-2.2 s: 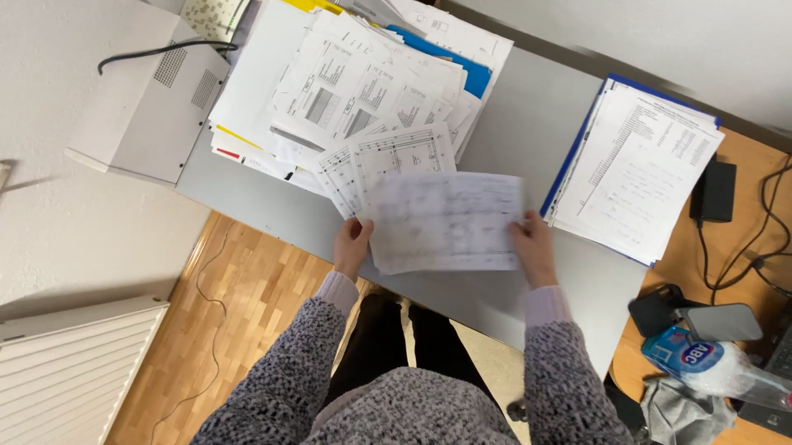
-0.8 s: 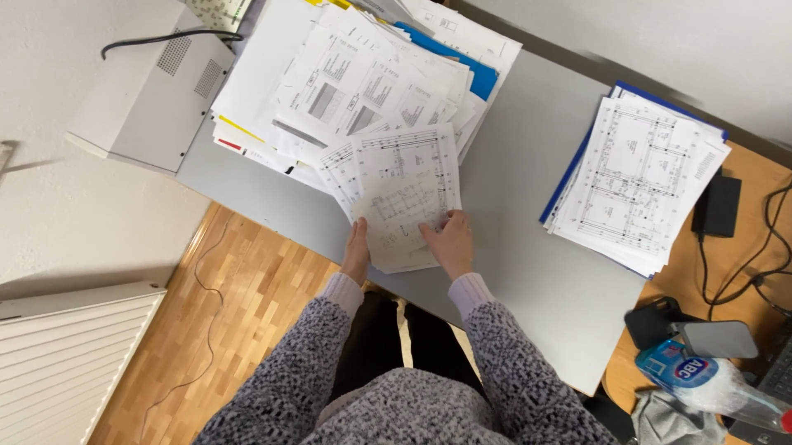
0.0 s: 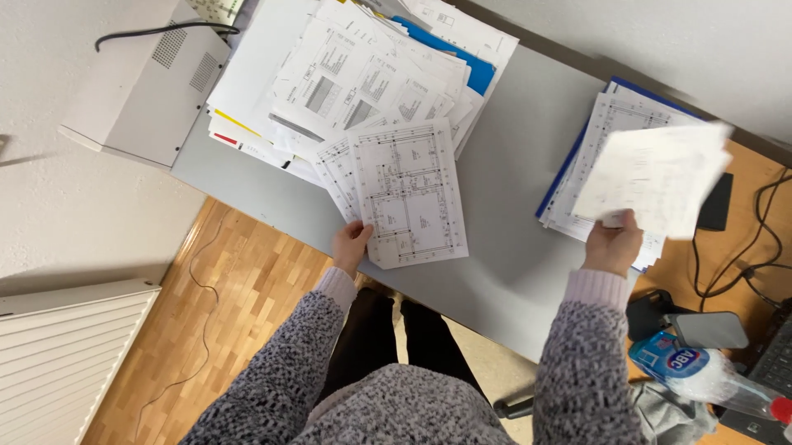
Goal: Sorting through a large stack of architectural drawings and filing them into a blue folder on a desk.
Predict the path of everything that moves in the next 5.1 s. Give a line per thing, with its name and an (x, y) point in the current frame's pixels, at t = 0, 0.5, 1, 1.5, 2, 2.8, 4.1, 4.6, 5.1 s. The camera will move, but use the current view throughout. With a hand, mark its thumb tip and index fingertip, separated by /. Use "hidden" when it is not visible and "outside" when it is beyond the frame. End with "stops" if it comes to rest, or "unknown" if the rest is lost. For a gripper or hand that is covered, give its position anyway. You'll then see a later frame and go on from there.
small cream sketch sheets: (652, 179) (632, 186) (625, 185) (625, 185) (625, 185) hidden hidden hidden hidden
bunch of floor plan drawings: (406, 194) (407, 195) (383, 186) (387, 191) (601, 166) (638, 179) stops
bunch of sheets with grey tables: (361, 79) (361, 79) (361, 79) (361, 79) (361, 79) (361, 79) (324, 130) (459, 143) (519, 212)
left hand: (374, 225)/(370, 224) (379, 221)/(376, 222) (365, 220)/(365, 221) (356, 224)/(343, 220) (495, 241)/(501, 223) (397, 231)/(404, 224) (324, 156)/(319, 159) (392, 157)/(405, 136) (484, 210)/(487, 196)
right hand: (628, 212)/(628, 215) (615, 223)/(615, 225) (426, 192)/(445, 186) (428, 217)/(440, 212) (602, 239)/(611, 234) (494, 184)/(497, 174) (357, 169)/(375, 158) (500, 183)/(526, 158) (552, 244)/(576, 225)

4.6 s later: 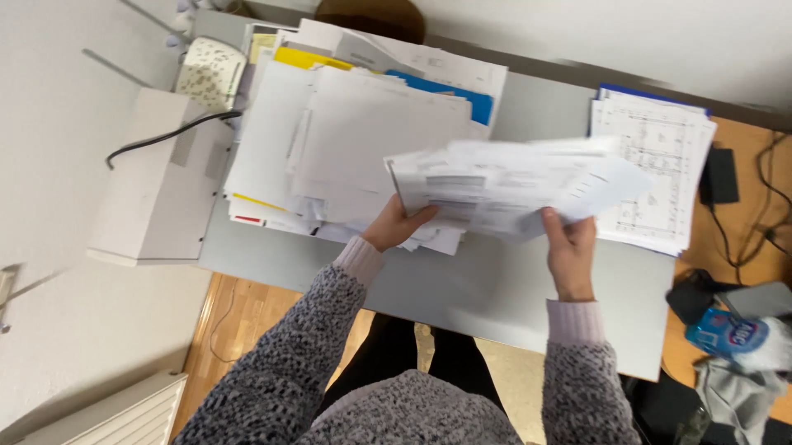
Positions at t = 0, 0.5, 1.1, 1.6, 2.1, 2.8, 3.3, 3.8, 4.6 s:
bunch of sheets with grey tables: (507, 185) (561, 233) (558, 202) (660, 167) (653, 167) (646, 166) (648, 166) (637, 168) (649, 160)
left hand: (437, 208)/(444, 186) (535, 239)/(532, 223) (528, 223)/(519, 208) (595, 194)/(583, 174) (588, 209)/(581, 190) (601, 147)/(583, 124) (611, 120)/(588, 98) (590, 106)/(590, 101) (633, 80)/(616, 87)
right hand: (547, 211)/(566, 183) (599, 253)/(617, 231) (588, 237)/(586, 225) (694, 211)/(700, 194) (698, 213)/(706, 202) (689, 182)/(709, 167) (689, 173)/(714, 158) (706, 159)/(706, 153) (707, 150)/(704, 149)

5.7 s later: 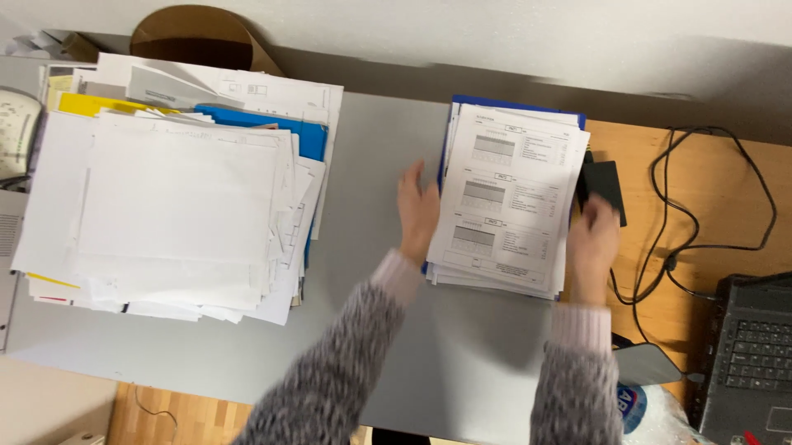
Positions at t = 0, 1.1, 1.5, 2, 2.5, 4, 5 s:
blank white sheet: (179, 189) (179, 189) (179, 189) (179, 189) (183, 194) (314, 214) (510, 202)
left hand: (433, 189)/(423, 167) (426, 283)/(417, 251) (304, 356)/(316, 334) (117, 358)/(129, 341) (151, 262)/(147, 229) (209, 242)/(223, 235) (285, 318)/(295, 309)
right hand: (585, 218)/(590, 201) (560, 315)/(584, 294) (349, 306)/(349, 282) (222, 260)/(214, 223) (224, 265)/(203, 238) (347, 257)/(360, 246) (544, 244)/(556, 240)

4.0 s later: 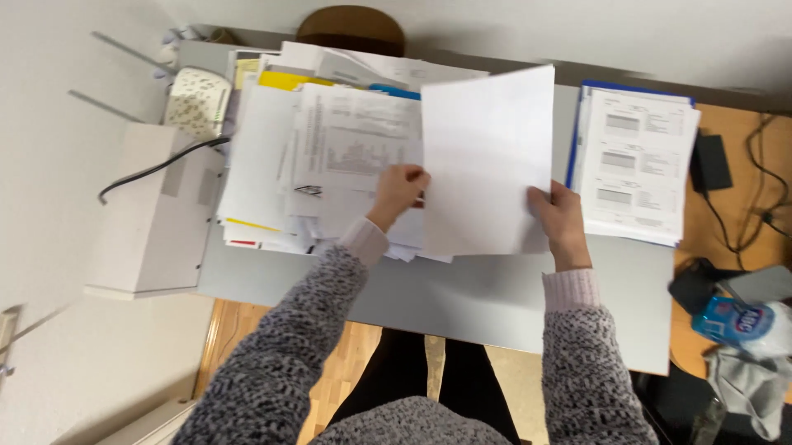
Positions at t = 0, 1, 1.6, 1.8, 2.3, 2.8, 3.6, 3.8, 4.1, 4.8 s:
blank white sheet: (488, 163) (632, 162) stops
printed list sheet: (369, 138) (369, 138) (369, 138) (370, 132) (371, 122) (348, 238) (338, 260) (340, 260) (340, 257) (326, 265)
printed list sheet: hidden hidden hidden hidden hidden (360, 135) (355, 141) (360, 132) (398, 89) (454, 168)
sheet with text paragraphs: hidden hidden hidden hidden hidden hidden hidden hidden (319, 150) (398, 210)
sheet with dark square picture: hidden hidden hidden hidden hidden hidden hidden hidden (260, 155) (353, 209)
left hand: (431, 175)/(431, 173) (469, 244)/(475, 238) (349, 195)/(344, 187) (343, 190)/(342, 185) (352, 189)/(356, 187) (322, 233)/(317, 240) (303, 275)/(311, 277) (303, 275)/(312, 278) (303, 276)/(314, 271) (287, 277)/(296, 276)
right hand: (532, 192)/(534, 186) (679, 188)/(698, 180) (400, 194)/(405, 151) (407, 189)/(393, 161) (401, 181)/(393, 172) (360, 268)/(360, 261) (387, 118)/(389, 88) (400, 89)/(401, 80) (465, 58)/(463, 61) (514, 158)/(511, 157)

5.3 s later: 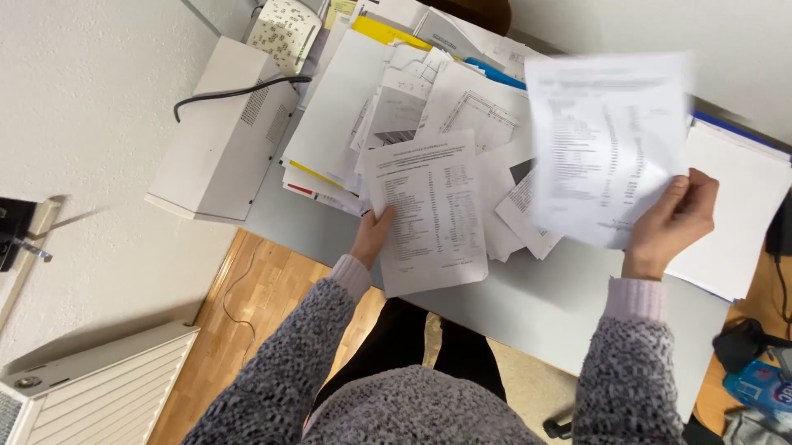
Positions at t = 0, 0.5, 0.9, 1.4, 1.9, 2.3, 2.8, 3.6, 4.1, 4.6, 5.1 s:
printed list sheet: (606, 148) (438, 210) (440, 210) (451, 217) hidden hidden hidden hidden hidden hidden hidden
sheet with text paragraphs: (526, 213) (526, 213) (563, 195) (541, 180) (451, 199) (414, 180) (387, 247) hidden hidden hidden hidden
sheet with dark square picture: (505, 179) (505, 179) (505, 179) (505, 179) (565, 189) (573, 180) (433, 195) (570, 198) outside (780, 209) (777, 205)
left hand: (392, 208)/(395, 202) (401, 186)/(411, 190) (420, 202)/(414, 192) (426, 195)/(422, 192) (410, 190)/(394, 182) (382, 176)/(374, 164) (386, 181)/(385, 175) (506, 192)/(496, 177) (707, 213)/(705, 189) (685, 211)/(673, 184) (693, 210)/(670, 184)
right hand: (685, 178)/(675, 179) (492, 216)/(489, 214) (509, 237)/(545, 211) (525, 228)/(520, 207) (516, 261)/(523, 223) (587, 215)/(575, 200) (472, 173)/(475, 176) (584, 205)/(582, 209) outside (780, 238)/(788, 238) (767, 247)/(790, 240)

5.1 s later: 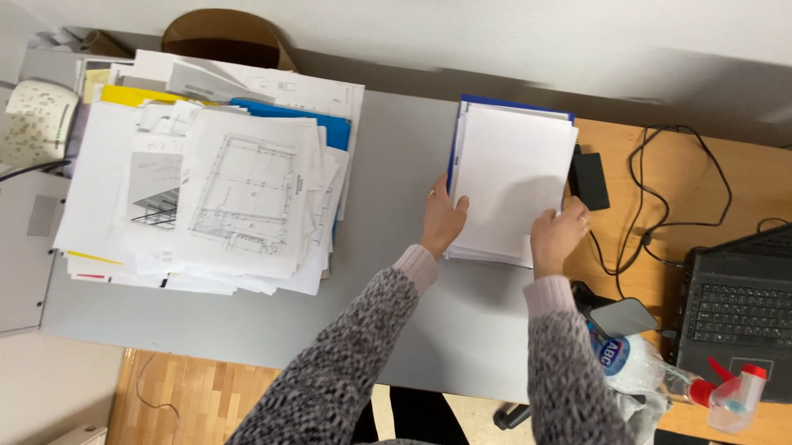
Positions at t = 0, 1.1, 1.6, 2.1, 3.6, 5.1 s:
sheet with dark square picture: (512, 183) (471, 198) (471, 198) (471, 198) (471, 198) hidden
bunch of roof plan drawings: (245, 192) (239, 195) (240, 185) (257, 196) (235, 225) (537, 205)
left hand: (464, 201)/(444, 178) (210, 204)/(184, 196) (168, 220)/(164, 191) (216, 215)/(222, 196) (199, 213)/(212, 212) (508, 186)/(490, 172)
right hand: (552, 216)/(570, 204) (259, 247)/(293, 243) (244, 230)/(294, 209) (299, 223)/(299, 222) (269, 267)/(241, 257) (592, 209)/(611, 218)

